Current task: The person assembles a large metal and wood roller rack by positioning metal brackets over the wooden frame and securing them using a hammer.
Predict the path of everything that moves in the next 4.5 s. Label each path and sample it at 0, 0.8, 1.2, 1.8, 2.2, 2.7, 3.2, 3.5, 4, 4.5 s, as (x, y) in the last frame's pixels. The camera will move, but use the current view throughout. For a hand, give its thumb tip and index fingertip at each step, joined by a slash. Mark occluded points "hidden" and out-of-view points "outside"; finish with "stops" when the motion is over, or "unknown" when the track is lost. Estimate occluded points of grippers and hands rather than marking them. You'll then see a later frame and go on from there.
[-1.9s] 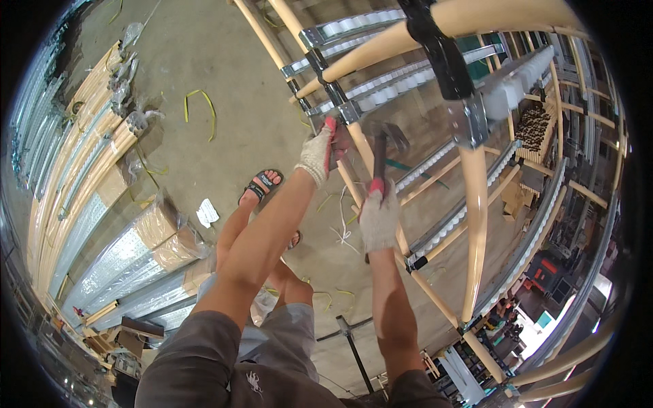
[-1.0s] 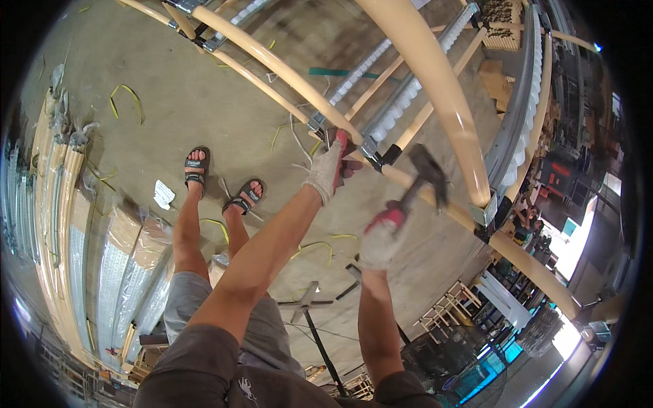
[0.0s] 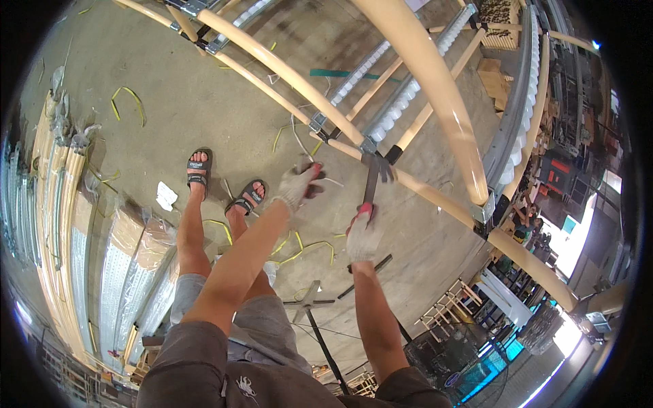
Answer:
claw hammer: (370, 190) (318, 111) (316, 113) (358, 138) (351, 141) (331, 150) (329, 151) (308, 130) (244, 75) (250, 54)
small flat metal bracket: (306, 168) (214, 218) (212, 216) (215, 218) (208, 217) (205, 221) (207, 223) (211, 221) (199, 216) (198, 215)
left hand: (314, 166)/(315, 167) (222, 217)/(224, 220) (220, 216)/(222, 217) (223, 219)/(225, 220) (216, 219)/(218, 220) (215, 222)/(217, 224) (215, 224)/(217, 224) (218, 221)/(220, 222) (208, 213)/(212, 213) (204, 213)/(208, 213)
right hand: (361, 213)/(356, 212) (323, 125)/(327, 125) (322, 124)/(331, 125) (345, 152)/(342, 151) (336, 153)/(333, 154) (329, 162)/(327, 164) (325, 161)/(320, 161) (300, 140)/(298, 140) (251, 64)/(238, 65) (232, 72)/(243, 64)

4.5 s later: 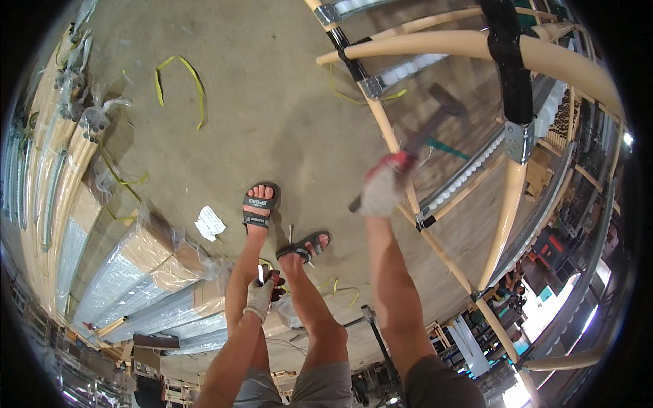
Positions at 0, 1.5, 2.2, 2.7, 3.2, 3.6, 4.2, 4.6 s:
claw hammer: (421, 138) (347, 227) (460, 376) hidden hidden hidden hidden hidden
small flat metal bracket: (262, 274) (225, 240) hidden hidden hidden hidden hidden hidden
left hand: (271, 276)/(274, 274) (243, 243)/(245, 240) unknown
right hand: (391, 149)/(400, 138) (361, 248)/(365, 251) (451, 393)/(438, 385) unknown

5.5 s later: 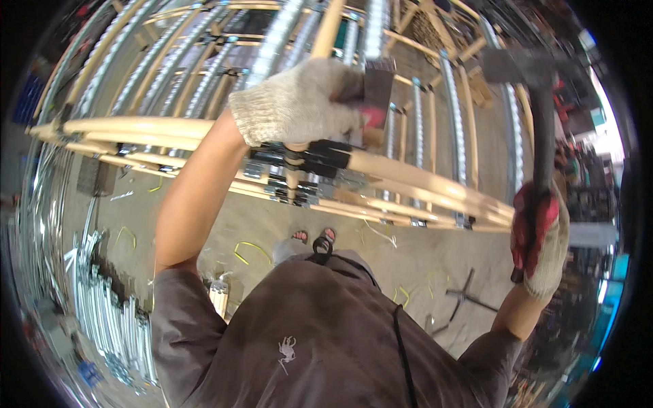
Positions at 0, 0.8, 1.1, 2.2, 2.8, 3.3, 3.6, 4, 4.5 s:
claw hammer: (542, 138) (425, 127) (401, 87) (361, 87) hidden (349, 76) (486, 64) (291, 246) (300, 252)
small flat metal bracket: (377, 92) (257, 79) (267, 66) (264, 84) (276, 85) (263, 90) (257, 67) (199, 170) hidden
left hand: (362, 116)/(351, 103) (237, 106)/(252, 86) (247, 104)/(264, 87) (245, 115)/(259, 103) (252, 119)/(260, 106) (249, 123)/(256, 108) (231, 98)/(244, 85) (210, 183)/(210, 185) (272, 153)/(274, 139)
right hand: (548, 200)/(521, 196) (439, 185)/(420, 197) (408, 152)/(400, 164) (374, 160)/(414, 144) (523, 39)/(462, 74) (391, 112)/(411, 122) (474, 147)/(435, 153) (298, 264)/(305, 264) (304, 270)/(309, 272)

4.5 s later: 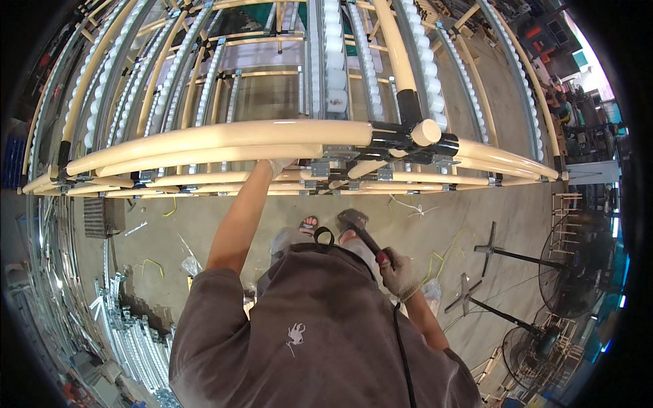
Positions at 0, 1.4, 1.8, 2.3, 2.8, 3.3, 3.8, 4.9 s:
claw hammer: (368, 241) (360, 194) (341, 197) (357, 184) (361, 204) (339, 248) (287, 197) (285, 222)
small flat metal bracket: hidden hidden hidden hidden (263, 162) (277, 184) (283, 158) (305, 159)
left hand: (309, 149)/(305, 134) (316, 150)/(311, 135) (318, 149)/(313, 132) (321, 150)/(314, 133) (278, 159)/(276, 156) (279, 193)/(276, 191) (277, 157)/(286, 159) (310, 161)/(313, 167)
right hand: (380, 256)/(380, 258) (365, 221)/(365, 214) (356, 222)/(360, 214) (359, 211)/(367, 202) (364, 233)/(365, 229) (336, 268)/(335, 270) (280, 217)/(287, 217) (277, 238)/(281, 240)

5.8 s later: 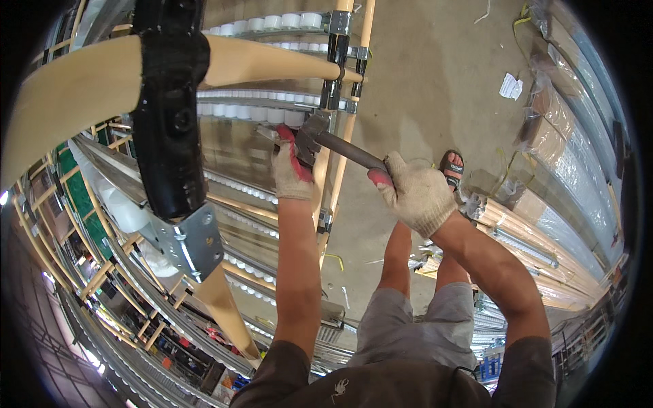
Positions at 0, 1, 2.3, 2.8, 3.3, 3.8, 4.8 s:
claw hammer: (350, 151) (332, 181) (413, 159) (377, 138) (363, 141) (377, 119) (512, 194)
small flat metal bracket: (273, 136) (269, 131) (320, 112) (325, 114) (321, 113) (326, 112) (401, 247)
left hand: (288, 135)/(296, 128) (276, 124)/(291, 120) (322, 106)/(329, 109) (322, 109)/(330, 111) (325, 110)/(334, 114) (326, 107)/(334, 111) (415, 248)/(409, 235)
right hand: (378, 188)/(392, 176) (369, 210)/(384, 194) (425, 178)/(425, 177) (392, 156)/(396, 153) (385, 150)/(389, 141) (390, 137)/(396, 132) (517, 207)/(517, 212)

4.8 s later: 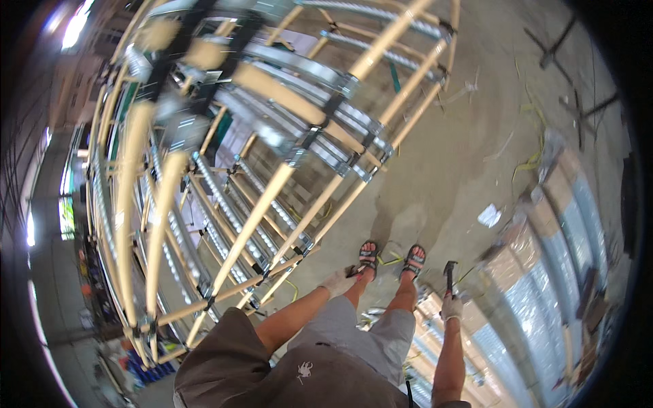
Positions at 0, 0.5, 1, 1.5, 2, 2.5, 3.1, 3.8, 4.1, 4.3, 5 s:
claw hammer: (450, 283) (369, 274) (218, 275) (219, 283) (229, 284) (227, 278) (260, 285) (280, 248) (272, 240) (274, 252) (281, 246)
small flat metal bracket: (351, 271) (269, 290) (255, 269) (250, 274) (253, 275) (257, 271) (306, 284) (296, 249) stops
left hand: (360, 275)/(360, 268) (275, 285)/(284, 289) (240, 270)/(240, 266) (238, 270)/(235, 263) (238, 270)/(239, 266) (242, 269)/(244, 266) (296, 278)/(301, 271) (285, 256)/(285, 245) (285, 256)/(285, 244) (286, 257)/(286, 245) (286, 258)/(286, 250)
right hand: (450, 292)/(450, 299) (383, 300)/(388, 293) (232, 294)/(239, 282) (228, 304)/(236, 294) (239, 302)/(245, 294) (239, 298)/(242, 285) (273, 295)/(278, 288) (281, 251)/(296, 250) (284, 253)/(296, 252) (278, 258)/(291, 255) (287, 252)/(299, 249)

